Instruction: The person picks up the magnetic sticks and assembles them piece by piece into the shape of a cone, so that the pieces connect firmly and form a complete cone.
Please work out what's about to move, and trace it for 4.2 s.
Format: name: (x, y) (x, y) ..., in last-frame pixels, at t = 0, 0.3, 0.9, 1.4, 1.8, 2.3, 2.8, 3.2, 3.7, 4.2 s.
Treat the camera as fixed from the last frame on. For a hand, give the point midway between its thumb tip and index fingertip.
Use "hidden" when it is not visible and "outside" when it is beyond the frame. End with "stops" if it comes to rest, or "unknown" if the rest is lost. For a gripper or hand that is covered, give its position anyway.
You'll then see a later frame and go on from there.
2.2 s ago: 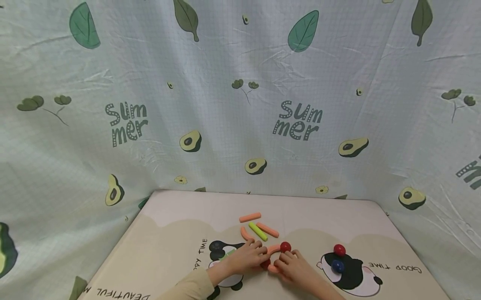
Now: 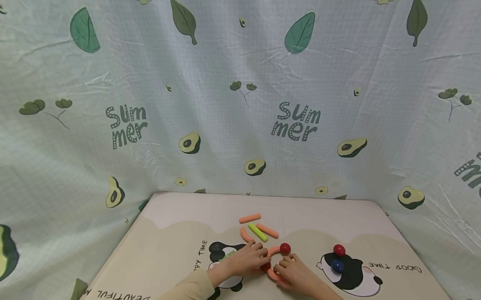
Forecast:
left hand: (264, 267) (266, 268) (267, 268) (269, 270) (266, 268) (263, 265) (264, 266) (265, 270) (270, 276) (271, 276)
right hand: (272, 279) (272, 280) (276, 275) (282, 273) (287, 271) (295, 267) (306, 262) (315, 258) (326, 253) (332, 248)

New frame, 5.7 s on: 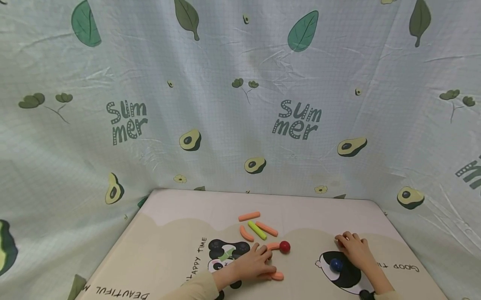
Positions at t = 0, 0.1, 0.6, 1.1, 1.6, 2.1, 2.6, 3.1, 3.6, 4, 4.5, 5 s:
red magnetic ball: (340, 244) (340, 244) (341, 243) (340, 242) (339, 241) (331, 241) (322, 246) (315, 249) (308, 253) (303, 257) (294, 261) (284, 263)
right hand: (335, 244) (335, 244) (338, 244) (336, 243) (334, 242) (327, 242) (315, 246) (308, 250) (302, 254) (296, 258) (287, 263) (277, 264)

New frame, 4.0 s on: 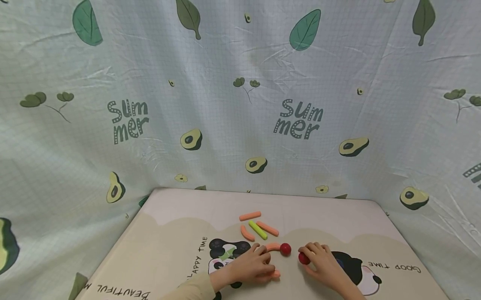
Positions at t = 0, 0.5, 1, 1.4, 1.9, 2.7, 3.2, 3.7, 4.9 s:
red magnetic ball: (304, 257) (295, 262) (285, 263) (283, 263) (283, 266) (284, 272) (279, 277) (276, 278) (258, 278)
red magnetic ball: (286, 249) (286, 249) (286, 249) (286, 249) (286, 249) (286, 249) (285, 251) (283, 252) (275, 257)
curved orange magnetic stick: (273, 247) (273, 247) (273, 247) (273, 247) (273, 247) (273, 247) (270, 247) (270, 247) (261, 245)
curved orange magnetic stick: (274, 274) (274, 272) (273, 270) (273, 269) (274, 271) (273, 275) (270, 277) (267, 277) (248, 275)
left hand: (269, 274) (269, 272) (268, 270) (267, 269) (268, 271) (267, 274) (265, 275) (262, 276) (248, 277)
right hand: (297, 259) (288, 263) (278, 264) (276, 265) (276, 266) (277, 274) (274, 277) (274, 274) (257, 240)

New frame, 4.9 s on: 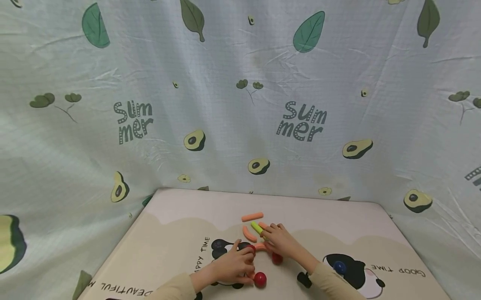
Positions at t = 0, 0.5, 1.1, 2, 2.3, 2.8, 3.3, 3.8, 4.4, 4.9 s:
curved orange magnetic stick: (248, 235) (248, 235) (247, 235) (246, 235) (246, 234) (246, 233) (246, 233) (247, 234) (252, 237) (254, 243)
right hand: (259, 241) (251, 234) (244, 232) (244, 236) (244, 236) (246, 237) (246, 238) (246, 240) (249, 241) (253, 244)

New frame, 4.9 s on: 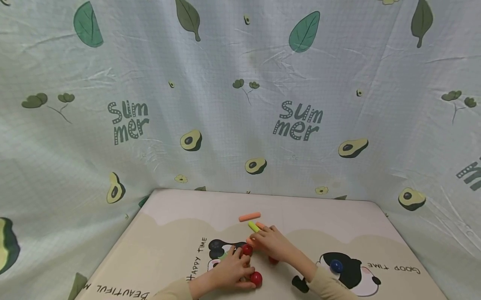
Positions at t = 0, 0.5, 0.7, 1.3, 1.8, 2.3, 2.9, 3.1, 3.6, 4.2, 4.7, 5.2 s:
red magnetic ball: (256, 278) (256, 278) (255, 278) (254, 273) (249, 269) (248, 268) (247, 268) (248, 268) (248, 269) (248, 269) hidden hidden
red magnetic ball: (247, 249) (246, 249) (248, 248) (253, 245) (255, 241) stops
curved orange magnetic stick: (251, 242) (256, 248) (258, 251) (263, 257) (262, 262) (260, 266) (259, 269) (259, 270) (259, 270) (262, 270) (265, 268) (266, 269)
left hand: (252, 279) (253, 280) (252, 280) (253, 274) (248, 269) (248, 269) (248, 269) (248, 268) (249, 270) (253, 272) stops
right hand: (250, 243) (255, 248) (258, 250) (262, 256) (262, 261) (260, 267) (257, 271) (257, 271) (258, 271) (261, 267) (266, 264) (268, 263)

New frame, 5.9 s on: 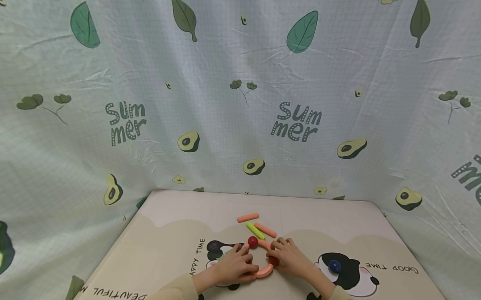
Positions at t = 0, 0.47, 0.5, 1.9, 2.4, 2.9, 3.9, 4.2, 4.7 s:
left hand: (253, 275) (252, 274) (251, 273) (245, 268) stops
right hand: (268, 262) (268, 264) (268, 264) (266, 263) (263, 250) (262, 239) (260, 229) stops

